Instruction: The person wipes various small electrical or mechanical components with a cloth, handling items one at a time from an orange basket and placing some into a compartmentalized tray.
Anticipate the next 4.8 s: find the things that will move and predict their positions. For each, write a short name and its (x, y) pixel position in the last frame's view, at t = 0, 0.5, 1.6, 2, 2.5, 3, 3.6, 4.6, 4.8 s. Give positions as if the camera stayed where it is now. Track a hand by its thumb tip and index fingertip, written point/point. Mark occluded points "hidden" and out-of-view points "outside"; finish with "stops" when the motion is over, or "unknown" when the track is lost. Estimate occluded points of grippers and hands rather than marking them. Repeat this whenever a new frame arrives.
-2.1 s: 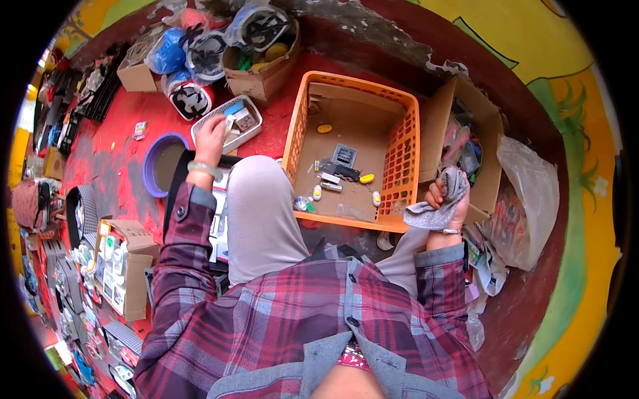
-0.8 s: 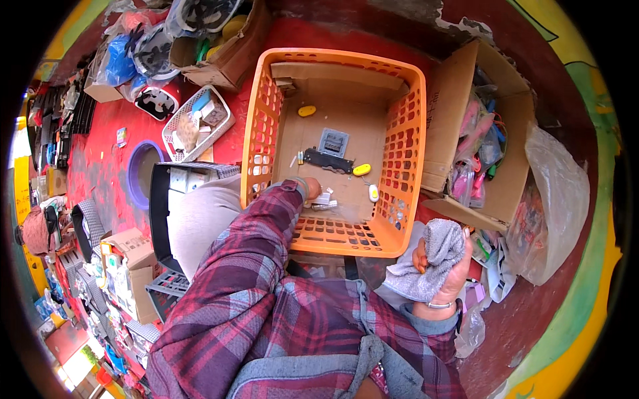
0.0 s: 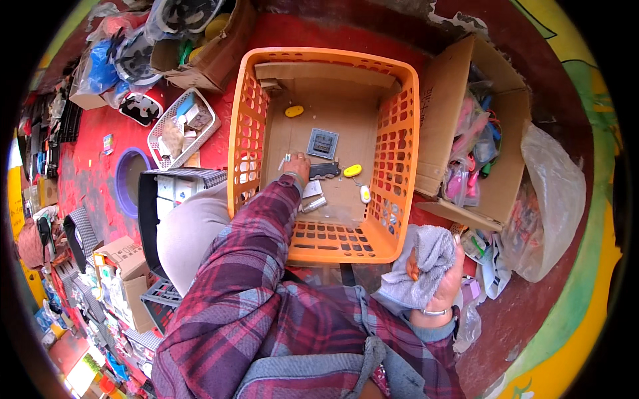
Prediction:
black folding multi-tool knife: (321, 170) (353, 145) (351, 135) (394, 154) (389, 155) (377, 142) (378, 170) (366, 206) (363, 212)
gray cloth: (421, 265) (420, 258) (431, 201) (385, 212) (389, 202) (411, 211) (454, 213) stops
left hand: (303, 171)/(304, 163) (342, 163)/(349, 156) (314, 146)/(337, 137) (353, 180)/(343, 136) (351, 181)/(340, 138) (343, 167)/(330, 122) (336, 171)/(340, 149) (329, 157)/(341, 168) (326, 160)/(337, 174)
right hand: (457, 237)/(428, 232) (460, 227)/(427, 221) (447, 157)/(439, 151) (391, 167)/(380, 177) (404, 158)/(389, 172) (442, 164)/(425, 173) (490, 167)/(474, 166) (470, 164)/(459, 166) (460, 170)/(452, 173)

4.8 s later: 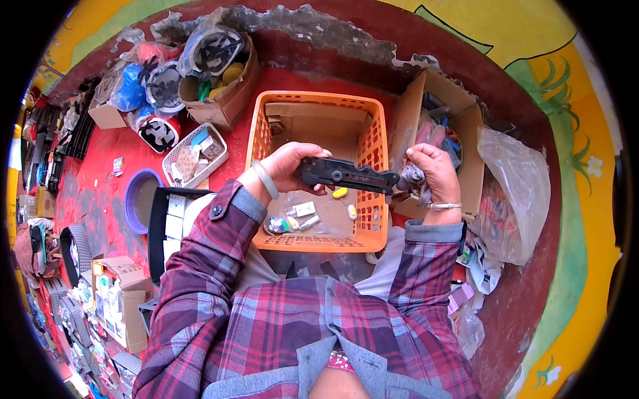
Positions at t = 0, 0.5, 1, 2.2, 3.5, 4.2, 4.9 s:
black folding multi-tool knife: (348, 176) (352, 166) (356, 162) (341, 145) (334, 138) (347, 154) (346, 157)
gray cloth: (412, 181) (420, 175) (419, 167) (351, 179) (367, 178) (370, 168) (372, 163)
left hand: (323, 151)/(330, 161) (320, 143)/(331, 155) (318, 142)/(335, 154) (325, 134)/(350, 146) (317, 127)/(343, 137) (332, 147)/(352, 160) (331, 149)/(351, 161)
right hand: (410, 150)/(406, 154) (425, 140)/(421, 143) (433, 138)/(428, 138) (334, 165)/(341, 155) (365, 144)/(363, 135) (341, 170)/(384, 113) (360, 141)/(387, 110)

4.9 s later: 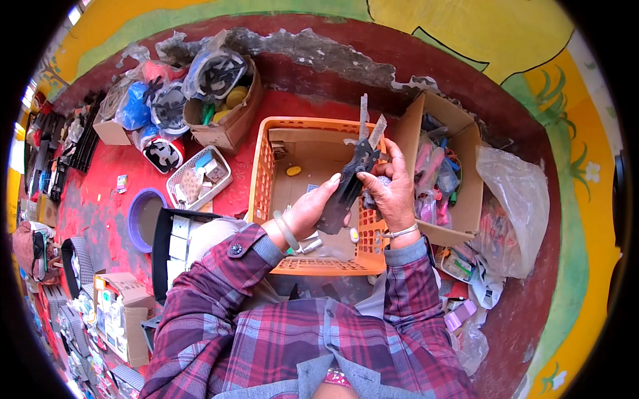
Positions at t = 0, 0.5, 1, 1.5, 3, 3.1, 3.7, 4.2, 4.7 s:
gray cloth: (373, 192) (395, 191) (388, 197) (377, 196) (341, 213) (334, 218) (403, 198) (374, 204) (359, 212)
left hand: (334, 178)/(353, 188) (331, 172)/(357, 186) (332, 177)/(358, 186) (327, 179)/(356, 192) (333, 183)/(344, 195) (332, 177)/(342, 193) (351, 204)/(349, 200) (325, 165)/(349, 192) (323, 161)/(346, 191)
right hand: (362, 170)/(387, 139) (411, 158)/(405, 153) (398, 161)/(389, 169) (388, 161)/(382, 169) (350, 189)/(352, 186) (340, 197)/(343, 195) (413, 165)/(421, 148) (381, 185)/(370, 173) (364, 188)/(358, 172)

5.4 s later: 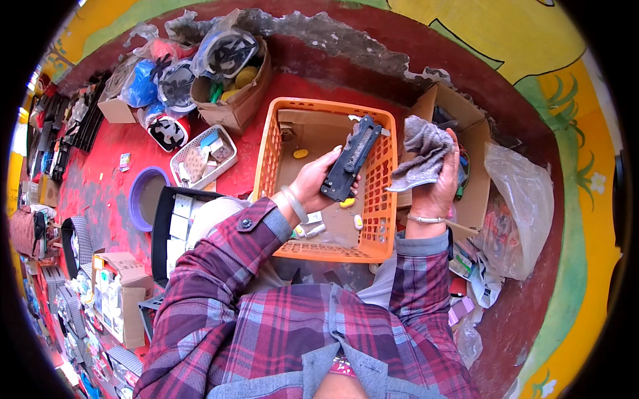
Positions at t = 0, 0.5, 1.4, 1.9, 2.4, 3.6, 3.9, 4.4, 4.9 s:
black folding multi-tool knife: (351, 158) (344, 159) (364, 191) (356, 166) (340, 143) (358, 155) (348, 155) (350, 164) (345, 166)
gray cloth: (421, 153) (352, 133) (399, 163) (392, 177) (321, 183) (392, 181) (399, 183) (393, 178) (381, 173)
left hand: (334, 147)/(356, 158) (329, 146)/(346, 149) (357, 176)/(369, 191) (343, 155)/(355, 172) (321, 141)/(336, 145) (346, 156)/(357, 153) (330, 144)/(354, 156) (333, 150)/(357, 159) (329, 155)/(351, 163)
right hand: (455, 149)/(446, 130) (346, 162)/(342, 143) (422, 144)/(416, 131) (422, 148)/(403, 137) (325, 190)/(323, 176) (397, 164)/(405, 131) (408, 162)/(409, 131) (395, 164)/(403, 129) (382, 161)/(395, 126)

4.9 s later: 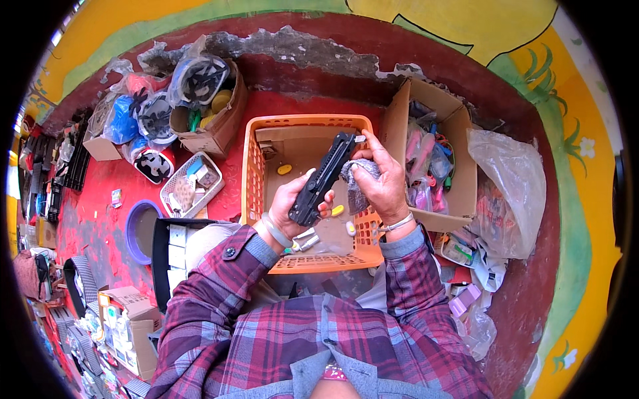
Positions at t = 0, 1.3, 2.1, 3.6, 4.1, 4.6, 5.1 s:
black folding multi-tool knife: (323, 179) (326, 177) (324, 180) (307, 164) (319, 171) (329, 185) (328, 178)
gray cloth: (358, 181) (337, 187) (367, 148) (339, 186) (342, 194) (360, 160) (357, 179)
left hand: (306, 170)/(329, 175) (318, 164)/(330, 170) (316, 164)/(335, 166) (294, 150)/(312, 153) (307, 155)/(325, 160) (320, 166)/(338, 170) (323, 163)/(338, 157)
right hand: (358, 168)/(366, 131) (337, 176)/(342, 165) (383, 143)/(384, 126) (340, 179)/(336, 159) (353, 183)/(344, 172) (363, 158)/(367, 143) (374, 157)/(363, 150)

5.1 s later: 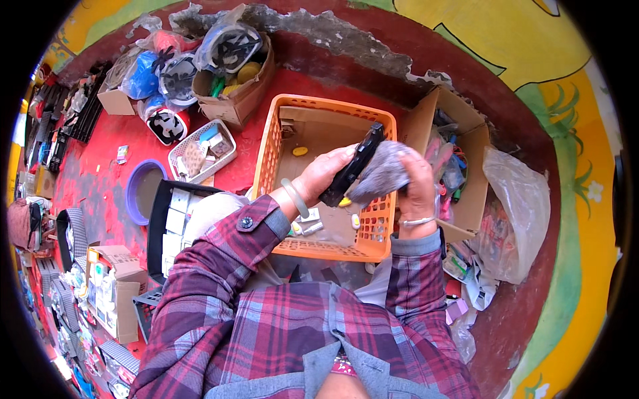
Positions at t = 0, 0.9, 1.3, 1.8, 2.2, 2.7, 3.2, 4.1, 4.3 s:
black folding multi-tool knife: (352, 166) (354, 174) (344, 168) (340, 166) (339, 170) (344, 165) (344, 162) (330, 145) (342, 162)
gray cloth: (381, 172) (403, 146) (351, 160) (343, 163) (341, 165) (433, 154) (415, 167) (331, 194) (350, 181)
left hand: (352, 150)/(366, 147) (360, 186)/(358, 167) (350, 175)/(350, 152) (346, 176)/(346, 157) (344, 180)/(344, 160) (347, 175)/(358, 155) (333, 138)/(358, 151) (321, 123)/(340, 134) (336, 136)/(357, 149)
right hand: (402, 154)/(392, 145) (412, 147)/(427, 131) (352, 172)/(351, 157) (351, 174)/(349, 157) (350, 177)/(346, 160) (455, 153)/(453, 142) (432, 145)/(421, 132) (351, 198)/(332, 189) (367, 173)/(357, 158)

